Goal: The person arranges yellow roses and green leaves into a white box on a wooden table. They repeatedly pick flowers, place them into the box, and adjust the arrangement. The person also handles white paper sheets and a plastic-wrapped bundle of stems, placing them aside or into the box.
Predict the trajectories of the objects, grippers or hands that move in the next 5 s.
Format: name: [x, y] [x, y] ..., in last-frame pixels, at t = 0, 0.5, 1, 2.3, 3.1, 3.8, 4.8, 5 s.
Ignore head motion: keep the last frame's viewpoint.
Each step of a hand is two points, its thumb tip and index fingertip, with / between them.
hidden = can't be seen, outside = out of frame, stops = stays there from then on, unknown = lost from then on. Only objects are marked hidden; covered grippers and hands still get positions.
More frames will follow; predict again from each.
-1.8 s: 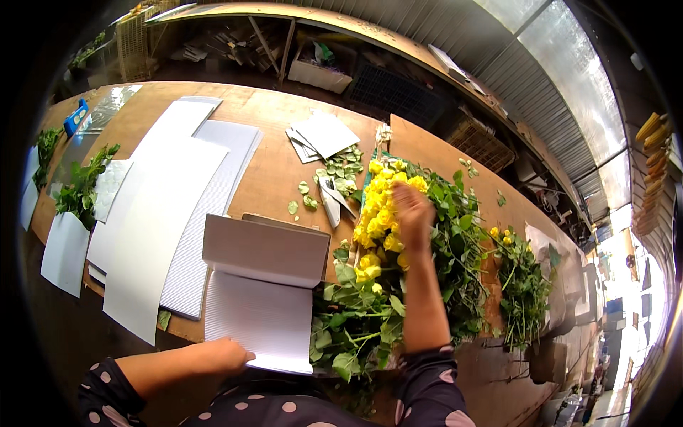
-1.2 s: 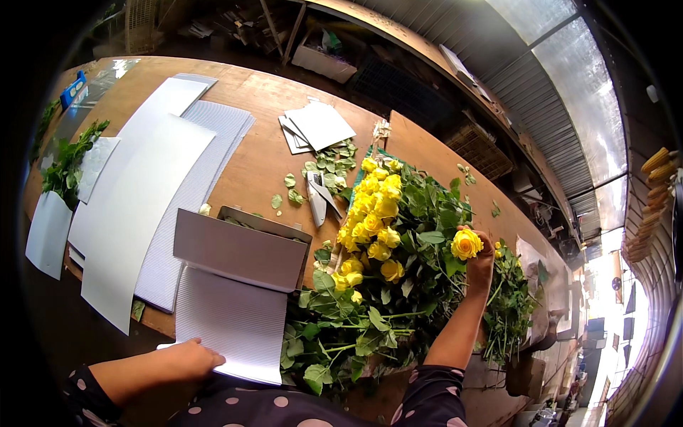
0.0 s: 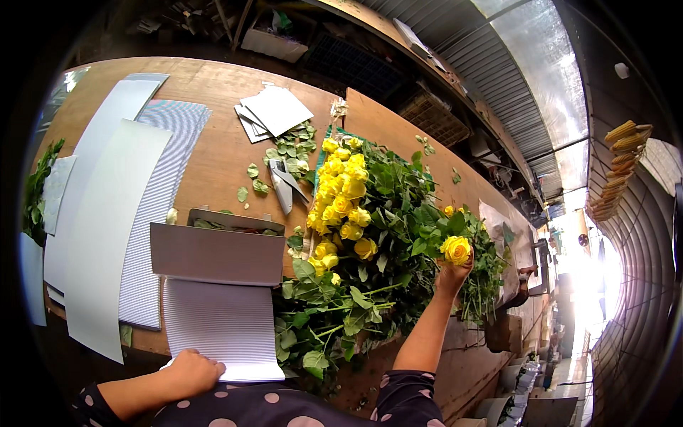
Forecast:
white corrugated wrapping sheet: [219, 294] [224, 292] [226, 293] [233, 292] [231, 292] [222, 290] stops
yellow rose: [456, 250] [456, 271] [456, 267] [213, 337] [212, 333] [222, 318] [204, 338] [198, 341]
yellow rose: [351, 232] [351, 232] [351, 232] [395, 229] [425, 214] [251, 337] [221, 357] [206, 361]
left hand: [212, 374]/[210, 374] [215, 373]/[212, 372] [220, 374]/[218, 371] [225, 381]/[220, 380] [226, 379]/[222, 380] [241, 385]/[244, 375] [231, 369]/[222, 345] [223, 373]/[217, 357]
right hand: [451, 246]/[456, 250] [446, 265]/[468, 251] [436, 267]/[456, 253] [389, 238]/[393, 227] [416, 224]/[421, 217] [248, 353]/[242, 337] [236, 357]/[229, 341] [277, 312]/[268, 291]

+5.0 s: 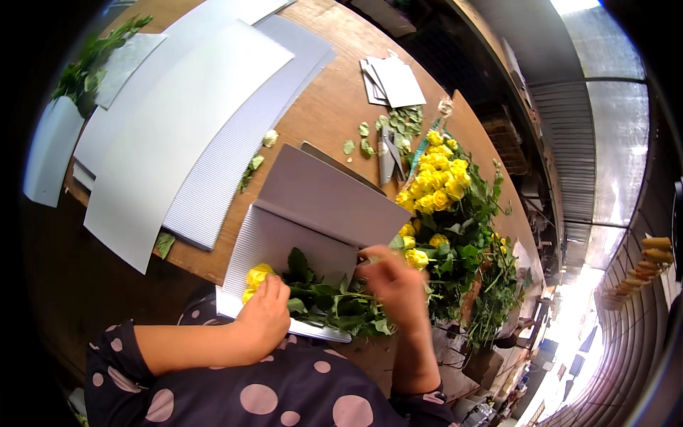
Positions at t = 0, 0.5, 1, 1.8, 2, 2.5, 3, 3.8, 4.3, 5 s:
yellow rose: [416, 258] [484, 263] [481, 260] [510, 302] [461, 281] [296, 235] [284, 234] [275, 234] [276, 235] [279, 241]
yellow rose: [439, 241] [439, 241] [490, 279] [509, 318] [472, 312] [284, 259] [270, 254] [257, 246] [262, 251] [269, 255]
yellow rose: hidden hidden hidden hidden hidden hidden hidden [522, 235] [517, 273] [285, 223]
left hand: [276, 318]/[274, 299] [272, 319]/[270, 301] [273, 318]/[269, 301] [276, 316]/[273, 300] [279, 316]/[276, 299] [296, 323]/[287, 304] [286, 285]/[290, 265] [267, 279]/[276, 267] [277, 281]/[279, 272] [285, 280]/[286, 270]
right hand: [367, 278]/[368, 256] [479, 260]/[484, 251] [477, 268]/[480, 263] [502, 317]/[509, 316] [463, 303]/[468, 296] [305, 270]/[316, 240] [300, 270]/[304, 243] [505, 235]/[505, 235] [512, 280]/[519, 268] [309, 240]/[306, 228]

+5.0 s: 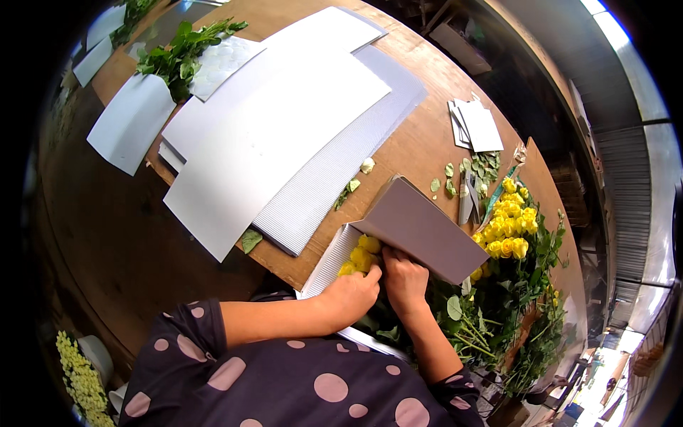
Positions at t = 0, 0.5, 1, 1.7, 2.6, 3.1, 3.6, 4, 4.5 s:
white corrugated wrapping sheet: [390, 251] [390, 251] [390, 251] [377, 283] [379, 269] [368, 265] [369, 263] [375, 264] [381, 263]
small bunch of yellow roses: hidden hidden hidden hidden [524, 250] [563, 228] [535, 250] [545, 301] [571, 329]
left hand: [361, 295]/[364, 285] [359, 282]/[369, 269] [358, 284]/[372, 274] [356, 250]/[366, 246] [335, 342]/[363, 323] [324, 343]/[358, 326] [324, 337]/[358, 325] [330, 335]/[360, 324] [334, 338]/[361, 323]
right hand: [389, 262]/[388, 251] [388, 264]/[388, 262] [419, 367]/[432, 358] [429, 315]/[443, 303] [525, 251]/[524, 252] [560, 232]/[565, 227] [527, 261]/[544, 254] [533, 299]/[552, 296] [558, 322]/[581, 319]

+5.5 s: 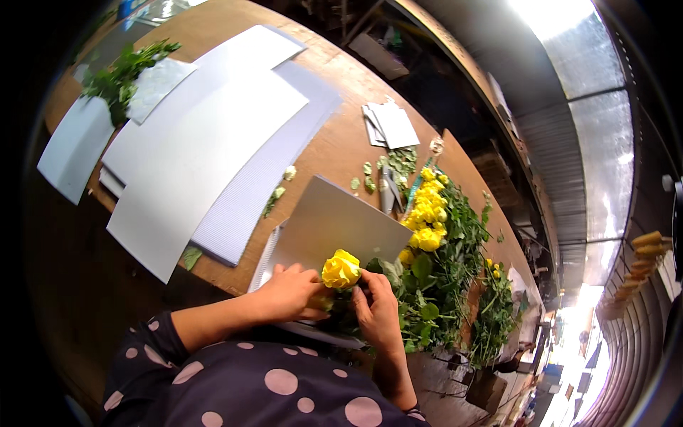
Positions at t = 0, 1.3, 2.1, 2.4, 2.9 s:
small bunch of yellow roses: [339, 275] [304, 297] [297, 293] [298, 293] [290, 294]
left hand: [324, 318]/[321, 291] [298, 286]/[320, 274] [308, 342]/[299, 324] [315, 347]/[304, 328] [311, 329]/[305, 311]
right hand: [363, 288]/[368, 268] [315, 321]/[316, 312] [315, 318]/[312, 315] [325, 310]/[323, 302] [318, 305]/[316, 301]

